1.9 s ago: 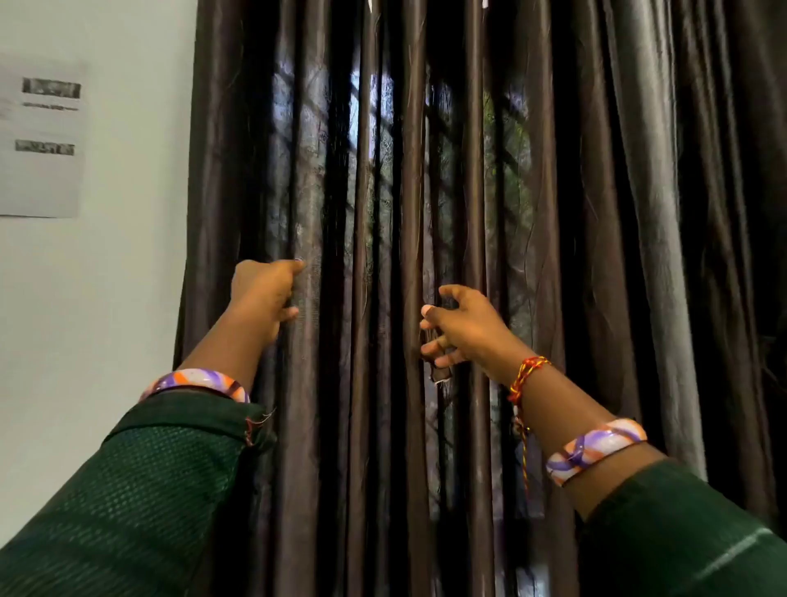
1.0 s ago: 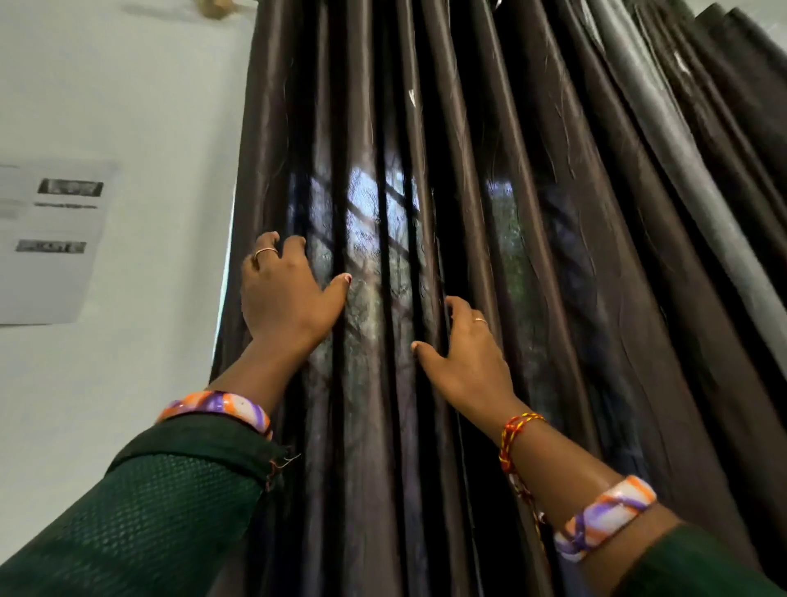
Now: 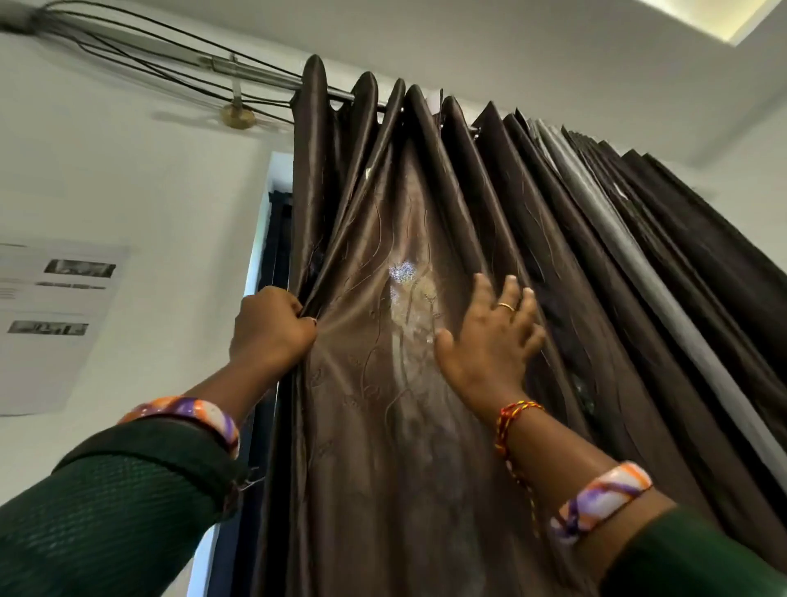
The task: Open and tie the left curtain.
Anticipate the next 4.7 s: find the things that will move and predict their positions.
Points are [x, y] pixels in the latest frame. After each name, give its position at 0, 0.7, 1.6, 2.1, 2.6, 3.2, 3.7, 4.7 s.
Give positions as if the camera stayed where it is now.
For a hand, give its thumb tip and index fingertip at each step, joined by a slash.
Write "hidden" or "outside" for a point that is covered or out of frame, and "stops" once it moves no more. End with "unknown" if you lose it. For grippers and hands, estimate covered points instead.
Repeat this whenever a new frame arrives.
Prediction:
dark brown curtain: [375, 357] [254, 333] [23, 331] [239, 390] [280, 536] outside outside outside
left hand: [308, 317]/[300, 333] [182, 276]/[174, 272] [9, 260]/[2, 247] [186, 365]/[182, 362] [217, 521]/[209, 486] outside outside unknown
right hand: [440, 326]/[481, 271] [298, 280]/[296, 268] [62, 296]/[93, 265] [249, 358]/[301, 287] [263, 550]/[296, 466] outside outside unknown

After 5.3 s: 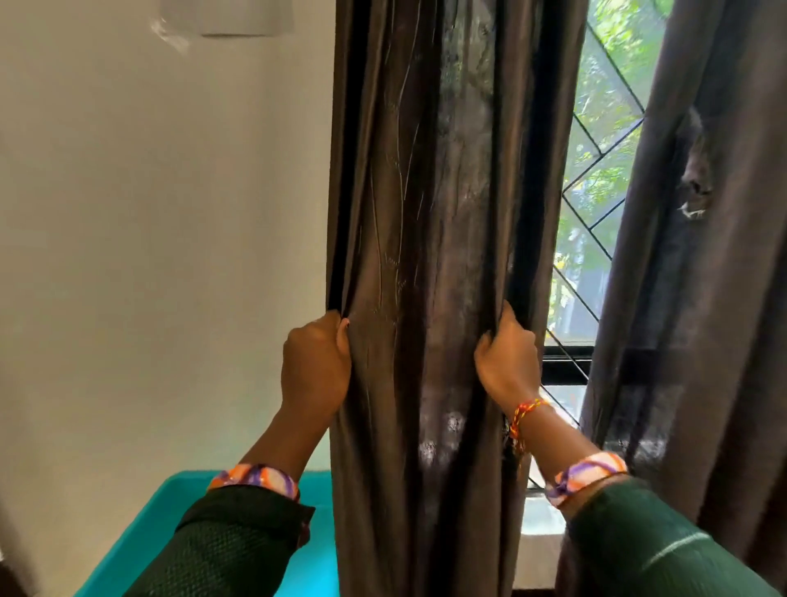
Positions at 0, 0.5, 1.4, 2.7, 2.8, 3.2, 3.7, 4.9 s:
dark brown curtain: [437, 295] [460, 307] [434, 306] [404, 310] [407, 309] [400, 313] [402, 315] [407, 332]
left hand: [344, 309]/[338, 316] [405, 321]/[407, 343] [355, 319]/[355, 336] [386, 323]/[395, 345] [383, 324]/[389, 338] [378, 324]/[382, 323] [375, 330]/[368, 309] [401, 362]/[382, 307]
right hand: [491, 331]/[503, 295] [402, 377]/[436, 317] [482, 324]/[519, 301] [384, 405]/[406, 345] [390, 410]/[410, 345] [402, 420]/[412, 345] [389, 399]/[389, 387] [379, 439]/[392, 375]

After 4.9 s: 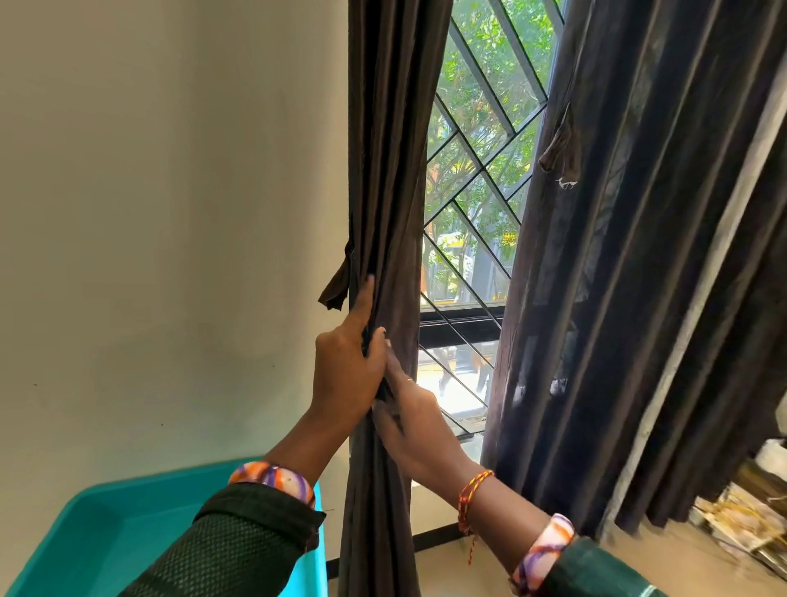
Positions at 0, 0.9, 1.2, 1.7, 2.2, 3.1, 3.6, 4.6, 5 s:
dark brown curtain: [386, 289] [418, 256] [421, 246] [396, 217] [386, 196] [408, 202] [396, 212] [375, 184] [354, 168]
left hand: [381, 319]/[360, 268] [377, 251]/[350, 218] [351, 239]/[350, 217] [407, 188]/[388, 202] [364, 185]/[356, 185] [369, 194]/[310, 180] [361, 201]/[377, 190] [383, 139]/[383, 142] [329, 144]/[309, 125]
right hand: [370, 393]/[373, 332] [430, 274]/[413, 264] [436, 272]/[421, 268] [357, 288]/[375, 210] [404, 208]/[393, 238] [485, 149]/[473, 147] [395, 186]/[387, 188] [381, 143]/[375, 124] [361, 103]/[354, 98]

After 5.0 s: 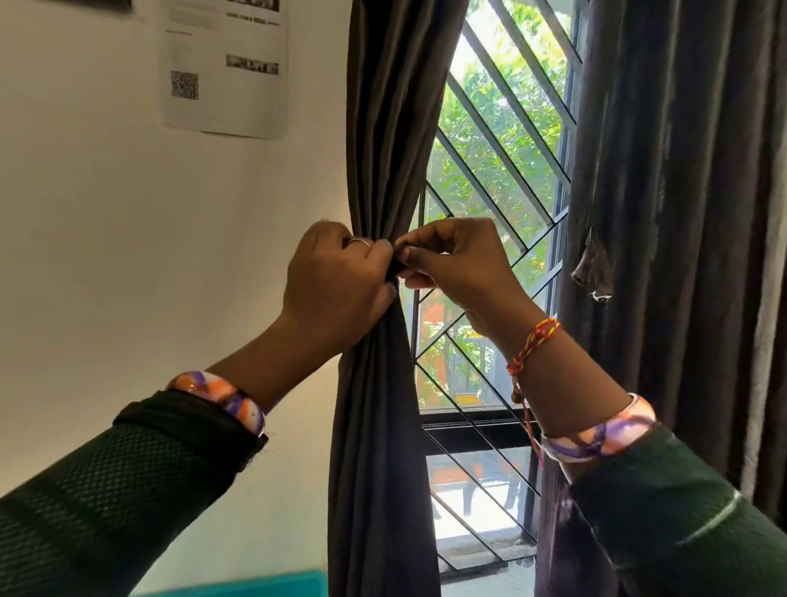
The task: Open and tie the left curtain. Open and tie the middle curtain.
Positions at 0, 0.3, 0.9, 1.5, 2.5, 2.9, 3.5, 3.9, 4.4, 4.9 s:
dark brown curtain: [384, 277] [383, 275] [376, 305] [372, 302] outside stops
dark brown curtain: [664, 295] [664, 295] [664, 295] [664, 295] [664, 295] [664, 295] [664, 295] [660, 156] [684, 132] [652, 144]
left hand: [375, 283]/[360, 269] [362, 270]/[361, 254] [375, 320]/[358, 329] [355, 303]/[366, 309] [621, 171]/[620, 180] [707, 190]/[697, 190] [673, 155]/[632, 129] [657, 125]/[616, 97] [668, 117]/[637, 91] [622, 131]/[617, 134]
right hand: [402, 254]/[396, 250] [388, 244]/[405, 242] [368, 323]/[391, 303] [404, 336]/[411, 324] [681, 215]/[683, 219] [768, 232]/[772, 235] [747, 194]/[777, 167] [736, 148]/[772, 123] [757, 138]/[748, 125] [689, 138]/[681, 127]

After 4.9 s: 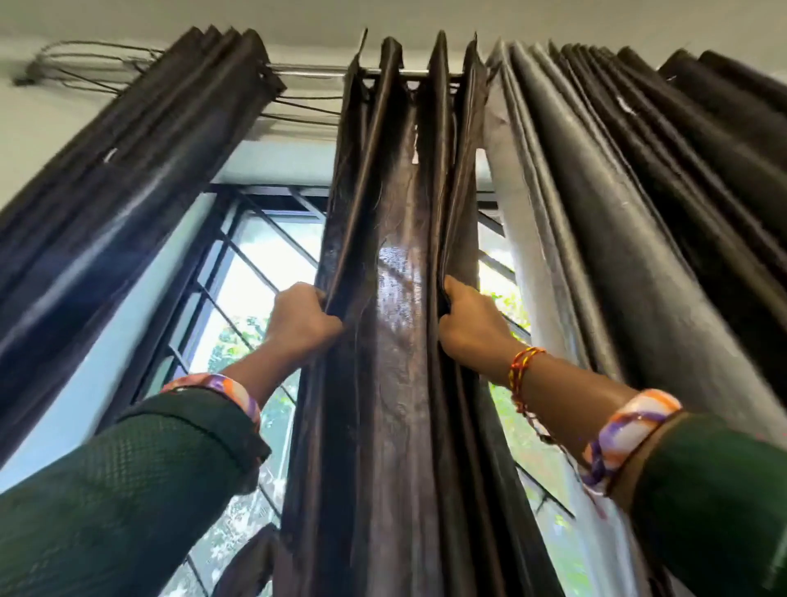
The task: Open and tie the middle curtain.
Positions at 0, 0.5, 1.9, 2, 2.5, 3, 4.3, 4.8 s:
dark brown curtain: [393, 332] [235, 302] [497, 260] [509, 256] [446, 311] [428, 454] outside outside
left hand: [332, 321]/[326, 325] [142, 278]/[154, 265] [387, 279]/[392, 285] [421, 270]/[421, 282] [451, 326]/[440, 320] [383, 461]/[355, 420] outside outside
right hand: [439, 313]/[434, 301] [263, 289]/[272, 277] [496, 250]/[502, 255] [519, 244]/[523, 248] [428, 272]/[449, 280] [441, 381]/[469, 331] outside outside

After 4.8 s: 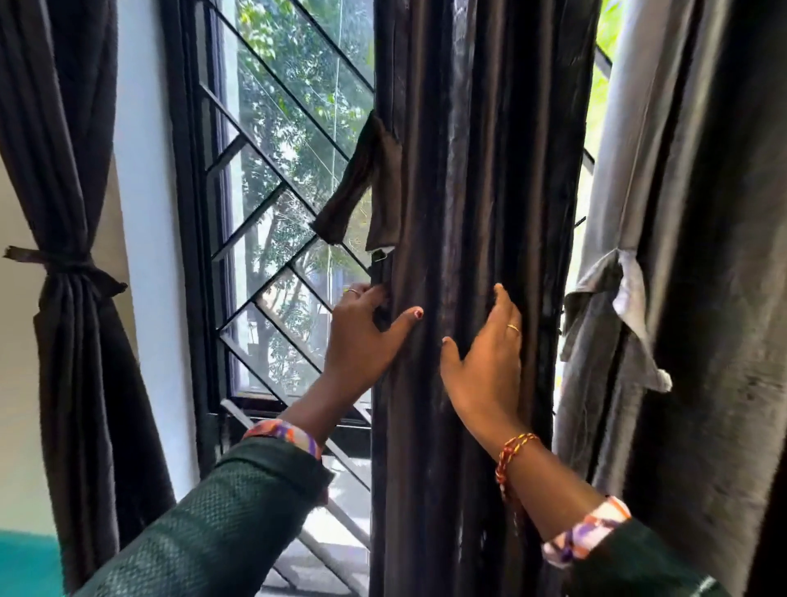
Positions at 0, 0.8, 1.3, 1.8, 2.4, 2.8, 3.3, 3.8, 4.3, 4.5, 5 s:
dark brown curtain: [467, 295] [453, 330] [402, 340] [433, 326] [477, 326] [455, 337] [432, 337] [429, 335] [462, 263] [464, 231] [470, 210]
left hand: [421, 309]/[403, 310] [432, 342]/[395, 346] [358, 348]/[344, 314] [380, 363]/[390, 331] [441, 342]/[427, 363] [388, 346]/[379, 369] [422, 367]/[389, 299] [439, 347]/[422, 336] [500, 322]/[454, 340] [426, 220]/[421, 220] [441, 182]/[474, 175]
right hand: [448, 337]/[497, 282] [397, 437]/[397, 378] [429, 382]/[470, 312] [416, 371]/[457, 335] [425, 415]/[424, 371] [456, 375]/[459, 325] [445, 394]/[448, 328] [424, 414]/[397, 394] [471, 218]/[476, 176] [482, 222]/[467, 190] [476, 219]/[456, 192]

